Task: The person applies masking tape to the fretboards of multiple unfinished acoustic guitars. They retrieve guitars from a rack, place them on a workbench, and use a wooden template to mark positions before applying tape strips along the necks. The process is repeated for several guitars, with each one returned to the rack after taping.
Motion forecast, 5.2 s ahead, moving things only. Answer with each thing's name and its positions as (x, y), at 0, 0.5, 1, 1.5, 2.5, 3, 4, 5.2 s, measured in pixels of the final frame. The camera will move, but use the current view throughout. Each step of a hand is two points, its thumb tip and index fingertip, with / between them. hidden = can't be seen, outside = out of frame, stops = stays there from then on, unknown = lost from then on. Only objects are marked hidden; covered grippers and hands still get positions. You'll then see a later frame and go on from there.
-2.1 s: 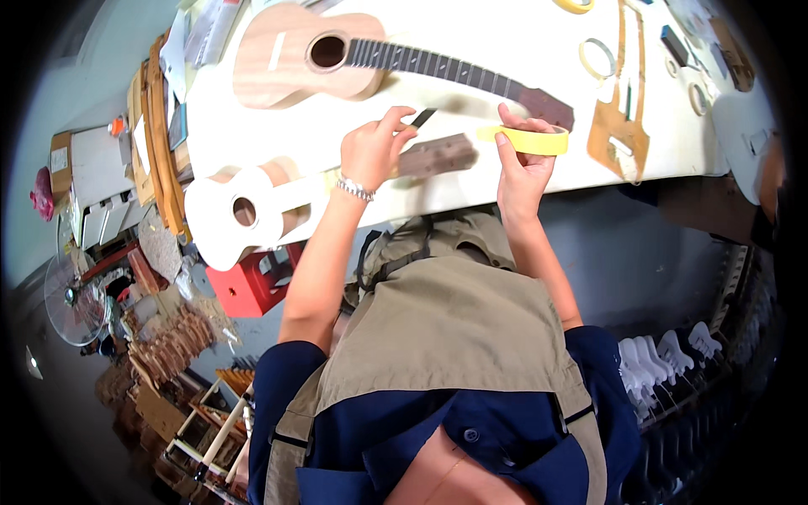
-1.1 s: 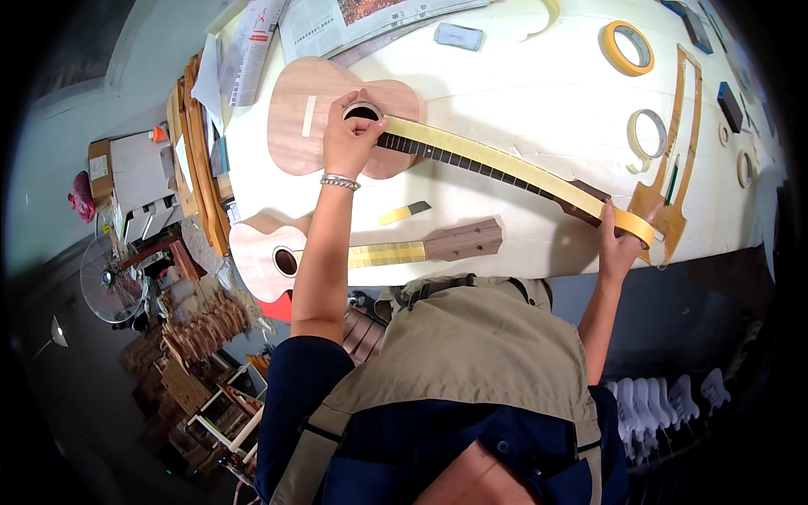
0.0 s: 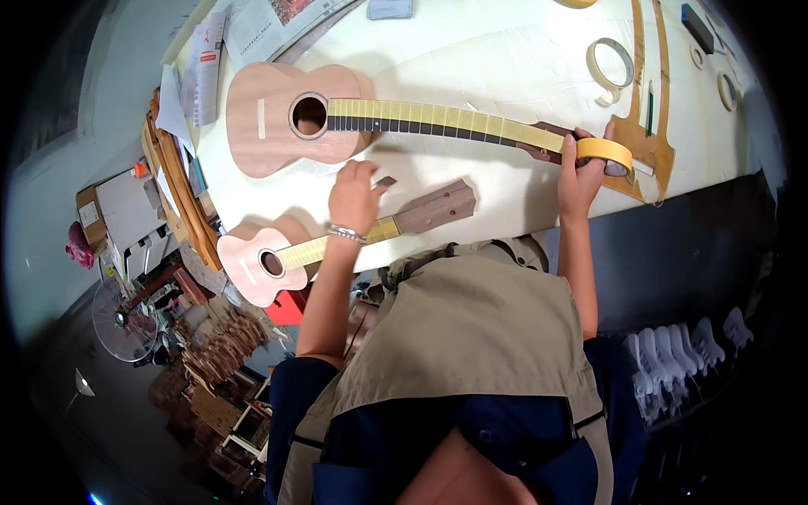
unfinished wooden ukulele: (330, 116) (330, 116) (330, 116) (330, 116) (330, 116) (330, 116) (330, 116) (225, 126)
wide yellow masking tape roll: (603, 155) (599, 155) (561, 236) (563, 183) (599, 162) (590, 157) (585, 160) (507, 48)
yellow-handled cutter blade: (380, 187) (505, 146) (504, 143) (487, 150) (458, 163) (458, 163) (505, 146) (432, 171)
left hand: (386, 183)/(380, 172) (505, 153)/(496, 115) (505, 150)/(502, 114) (502, 168)/(492, 158) (329, 108)/(305, 90) (441, 164)/(406, 106) (510, 147)/(504, 116) (315, 95)/(309, 62)
right hand: (569, 139)/(608, 126) (563, 138)/(583, 122) (504, 214)/(503, 195) (529, 181)/(565, 149) (568, 147)/(625, 130) (556, 137)/(616, 129) (548, 137)/(586, 119) (371, 210)/(363, 207)

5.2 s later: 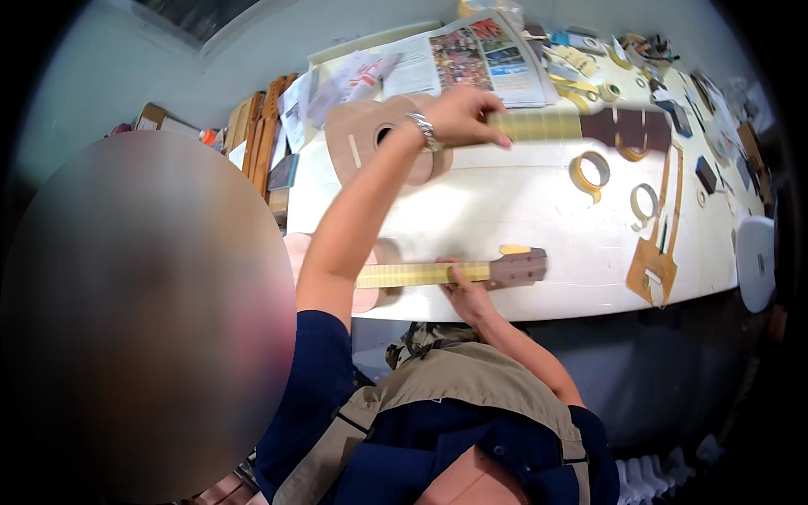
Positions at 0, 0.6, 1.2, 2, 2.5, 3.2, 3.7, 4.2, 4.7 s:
unfinished wooden ukulele: (401, 134) (318, 269) (357, 287) (252, 500) (242, 488) (245, 491) (245, 491) (245, 491) hidden
unfinished wooden ukulele: (364, 276) (305, 290) (331, 314) (231, 465) (224, 455) (230, 474) (230, 474) (230, 474) hidden
unfinished wooden ukulele: hidden hidden hidden hidden hidden hidden hidden (307, 421) (366, 437)
unfinished wooden ukulele: hidden hidden hidden hidden hidden hidden hidden (337, 404) (408, 398)
left hand: (506, 149)/(498, 129) (275, 147)/(265, 126) (257, 236)/(240, 207) outside outside/(181, 504) (242, 470)/(238, 469) (322, 426)/(328, 430) (326, 415)/(320, 419) (366, 471)/(342, 443)
right hand: (458, 267)/(446, 265) (375, 126)/(387, 91) (299, 154)/(270, 99) (281, 227)/(279, 226) (257, 275)/(262, 266) (317, 273)/(320, 260) (371, 309)/(372, 299) (369, 372)/(367, 365) (390, 438)/(372, 421)

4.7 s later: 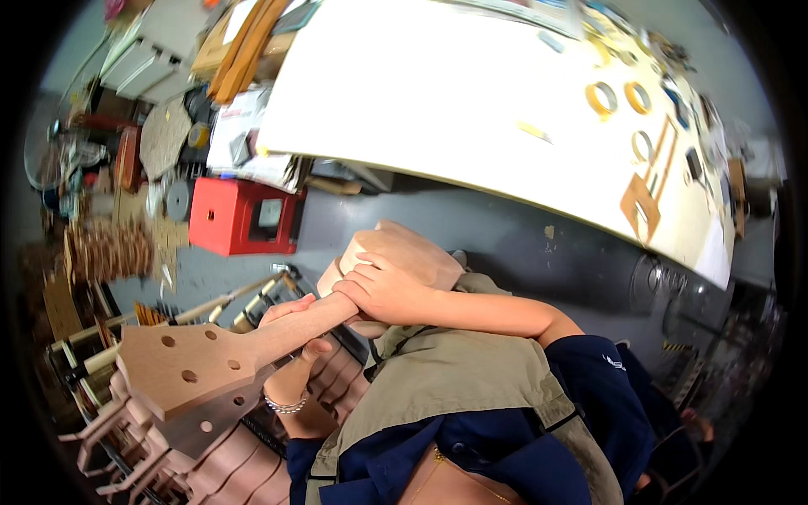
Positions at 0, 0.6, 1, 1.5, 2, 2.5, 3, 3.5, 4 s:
unfinished wooden ukulele: (338, 288) (427, 131) (443, 75) (445, 69) stops
unfinished wooden ukulele: (379, 271) (599, 200) (584, 173) (549, 127) (559, 115) (569, 115) stops
yellow-handled cutter blade: (534, 131) (534, 131) (534, 131) (502, 81) stops
brown guitar-shaped template: (646, 189) (646, 189) (646, 189) (646, 189) (640, 196) (627, 181) (554, 150) (558, 158) (559, 157)
green pencil: hidden (658, 180) (658, 180) (658, 180) (649, 201) (644, 205) (577, 159) (581, 199) (600, 189)
left hand: (330, 343)/(298, 299) outside (478, 36)/(484, 9) (493, 102)/(478, 92) (521, 173)/(503, 148) (542, 219)/(526, 167) (542, 240)/(537, 176) (547, 238)/(541, 182) (547, 238)/(540, 182)
right hand: (355, 313)/(338, 282) (613, 118)/(598, 130) (590, 94)/(580, 110) (578, 79)/(569, 95) (646, 196)/(651, 189) (623, 206)/(641, 197) (564, 172)/(573, 153) (567, 191)/(568, 185) (581, 178)/(580, 177)

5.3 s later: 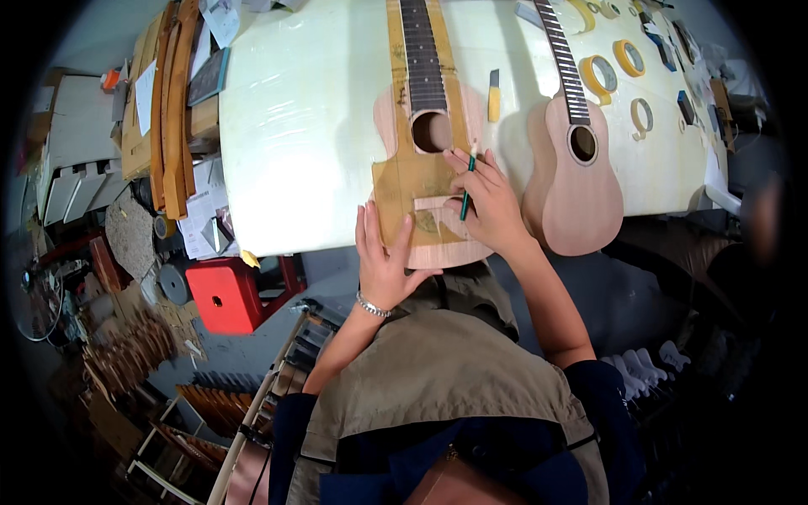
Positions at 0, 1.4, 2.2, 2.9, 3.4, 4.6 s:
brown guitar-shaped template: (424, 162) (591, 165) (651, 166) stops
green pencil: (468, 184) (647, 198) (654, 164) (657, 148) stops
narrow cream masking tape roll: (641, 115) (641, 115) (641, 113) (673, 186) (645, 198) (633, 196)
left hand: (440, 267)/(404, 212) (421, 264)/(371, 208) (579, 224)/(562, 185) (631, 195)/(624, 195) (558, 208)/(555, 209) (499, 89)/(486, 78)
right hand: (451, 192)/(448, 158) (622, 183)/(631, 200) (639, 125)/(640, 120) (646, 195)/(653, 167) (608, 198)/(616, 177) (598, 195)/(599, 180)

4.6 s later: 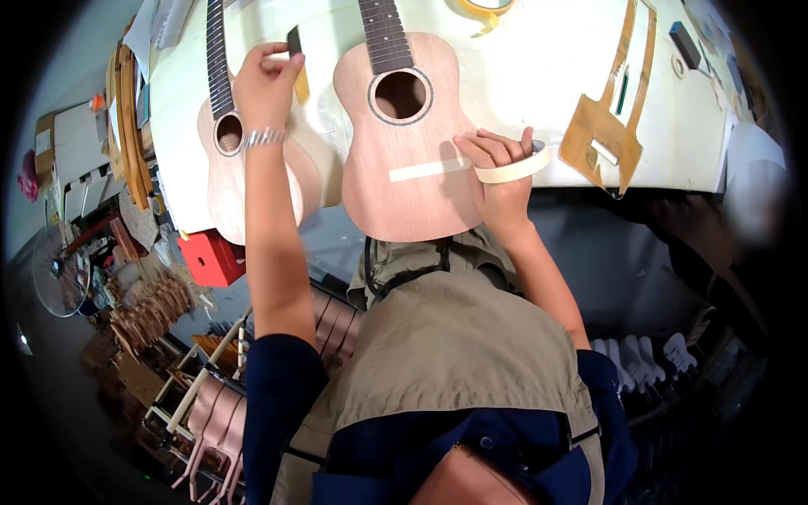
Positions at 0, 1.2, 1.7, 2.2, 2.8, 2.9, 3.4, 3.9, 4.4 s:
yellow-handled cutter blade: (298, 66) hidden hidden (190, 181) (190, 181) (190, 181) (190, 181) (205, 162) (264, 212)
narrow cream masking tape roll: (513, 163) (427, 186) (318, 187) (306, 209) (337, 186) (337, 174) (341, 165) stops
left hand: (307, 64)/(295, 57) (187, 131)/(179, 131) (203, 155)/(201, 145) (237, 206)/(246, 204) (249, 205)/(242, 209) (252, 196)/(245, 201) (245, 194)/(237, 194) (207, 167)/(201, 165) (265, 189)/(265, 191)
right hand: (472, 160)/(459, 142) (386, 189)/(376, 171) (277, 200)/(271, 184) (259, 215)/(261, 211) (294, 181)/(273, 161) (296, 172)/(272, 151) (304, 163)/(271, 148) (301, 165)/(276, 155) (301, 167)/(280, 158)

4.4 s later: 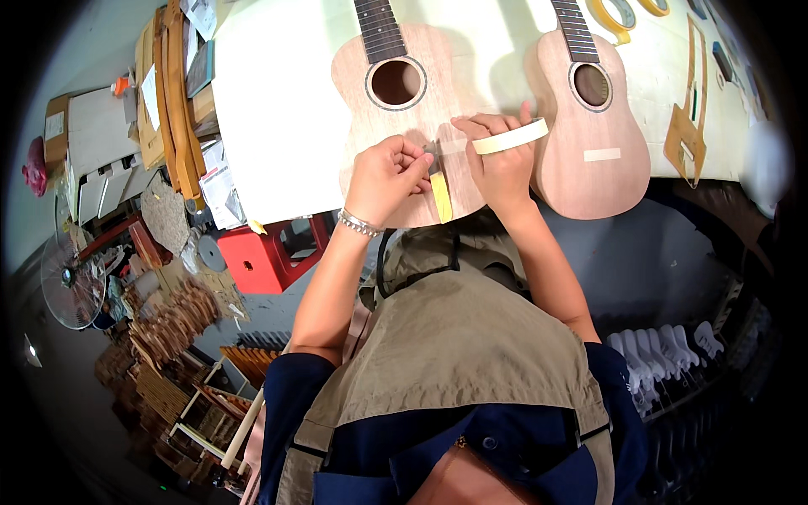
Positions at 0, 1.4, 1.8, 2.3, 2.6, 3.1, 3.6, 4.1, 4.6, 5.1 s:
unfinished wooden ukulele: (389, 61) (277, 157) (258, 237) (325, 198) (350, 156) (360, 115) (343, 150) stops
unfinished wooden ukulele: (586, 64) (586, 64) outside outside stops
wide yellow masking tape roll: (612, 11) (612, 11) (612, 11) (612, 11) (601, 7) outside (550, 62) (535, 116) (600, 120) (600, 116)
yellow-handled cutter blade: (438, 183) hidden hidden (283, 84) stops
narrow cream masking tape roll: (510, 136) hidden hidden (667, 52) stops
left hand: (430, 157)/(423, 161) (298, 72)/(271, 11) (318, 167)/(335, 111) (392, 189)/(445, 161) (432, 146)/(455, 120) (449, 104)/(462, 87) (453, 126)/(456, 118) (468, 134)/(470, 136) (341, 153)/(329, 139) (340, 143)/(287, 139)
right hand: (475, 137)/(459, 122) outside outside (622, 44)/(623, 33) (597, 22)/(601, 17) (531, 11)/outside (534, 65)/(527, 33) (585, 117)/(564, 88) (569, 113)/(612, 84) (566, 105)/(615, 79)

